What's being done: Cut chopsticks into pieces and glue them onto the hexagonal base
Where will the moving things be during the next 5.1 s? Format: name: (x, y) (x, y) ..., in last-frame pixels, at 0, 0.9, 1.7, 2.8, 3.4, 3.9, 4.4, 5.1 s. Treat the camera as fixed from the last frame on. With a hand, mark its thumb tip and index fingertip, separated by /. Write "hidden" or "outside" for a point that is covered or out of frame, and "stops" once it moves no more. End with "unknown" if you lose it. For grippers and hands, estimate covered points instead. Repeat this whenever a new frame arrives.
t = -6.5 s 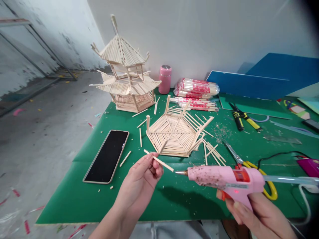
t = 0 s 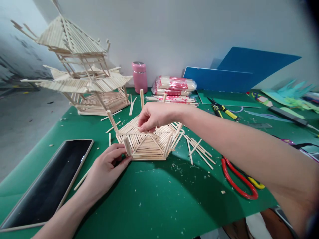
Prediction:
cut chopstick piece: (145, 137) hidden (144, 154) (143, 154) (144, 155) (145, 152) stops
left hand: (132, 157)/(137, 154) (129, 159)/(137, 157) (129, 158)/(136, 158) (129, 158)/(134, 161) (131, 159)/(134, 152) (136, 152)/(136, 156) stops
right hand: (142, 133)/(144, 135) (141, 151)/(145, 153) (147, 153)/(148, 157) (146, 152)/(149, 156) (144, 154)/(146, 158) (143, 149)/(143, 151) (169, 157)/(169, 141) (167, 156)/(162, 150)

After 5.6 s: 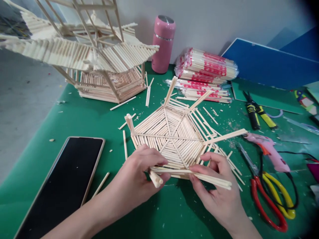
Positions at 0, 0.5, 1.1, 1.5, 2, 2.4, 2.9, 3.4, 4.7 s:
left hand: (167, 173)/(171, 173) (171, 169)/(173, 182) (168, 172)/(174, 184) (168, 173)/(175, 184) (168, 174)/(174, 183) (167, 175)/(176, 183) (167, 177)/(176, 184) (169, 174)/(174, 180) (154, 177)/(165, 171)
right hand: (195, 174)/(191, 169) (201, 179)/(200, 167) (201, 182)/(197, 175) (202, 183)/(199, 176) (203, 184)/(199, 176) (202, 183)/(198, 177) (199, 183)/(197, 173) (196, 220)/(197, 206) (178, 181)/(172, 172)

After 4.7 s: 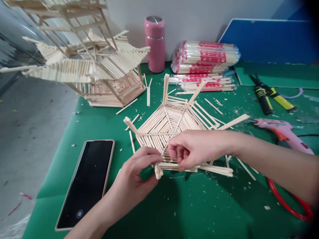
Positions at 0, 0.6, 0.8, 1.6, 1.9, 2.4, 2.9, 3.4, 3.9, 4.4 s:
cut chopstick piece: (176, 165) (176, 166) (176, 166) (177, 166) (177, 166) (177, 166) (180, 168) (181, 171) (185, 173) (186, 174)
left hand: (160, 170)/(169, 163) (156, 171)/(166, 162) (155, 173)/(166, 166) (155, 172)/(164, 168) (157, 172)/(167, 165) (156, 173)/(165, 168) (161, 169)/(164, 173) (165, 175)/(168, 169) (171, 178)/(169, 174) (171, 179)/(169, 173)
right hand: (183, 172)/(176, 164) (172, 167)/(176, 170) (173, 168)/(177, 171) (173, 168)/(179, 171) (173, 170)/(178, 173) (173, 171)/(175, 176) (241, 143)/(233, 124) (202, 174)/(201, 168) (205, 175)/(203, 173) (206, 176)/(211, 160)

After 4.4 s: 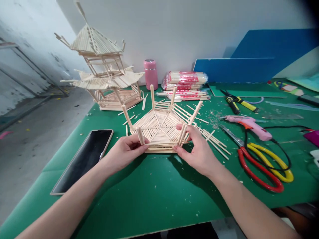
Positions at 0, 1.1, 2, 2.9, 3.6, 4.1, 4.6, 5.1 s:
cut chopstick piece: (161, 144) (161, 143) (156, 125) hidden hidden (152, 118) (153, 114) (159, 114)
hexagonal chopstick base with posts: (160, 128) (160, 127) (156, 127) (158, 121) (156, 121) (154, 122) (154, 122) (157, 122)
left hand: (150, 147)/(151, 147) (147, 149)/(141, 141) (129, 110)/(133, 118) (173, 124)/(180, 101) (172, 124)/(177, 109) (144, 110)/(149, 80) (126, 109)/(120, 101) (138, 112)/(145, 114)
right hand: (178, 146)/(177, 129) (186, 151)/(184, 147) (187, 140)/(185, 131) (181, 134)/(182, 123) (178, 135)/(179, 124) (180, 133)/(181, 122) (183, 131)/(183, 122) (187, 129)/(187, 119)

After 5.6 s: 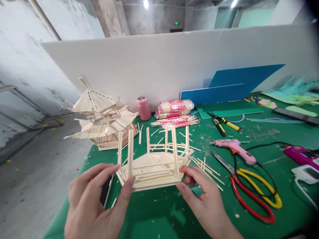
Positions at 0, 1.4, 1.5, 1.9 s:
right hand: (180, 184)/(179, 173) (172, 197)/(171, 180) (172, 196)/(171, 180) (174, 195)/(173, 179)

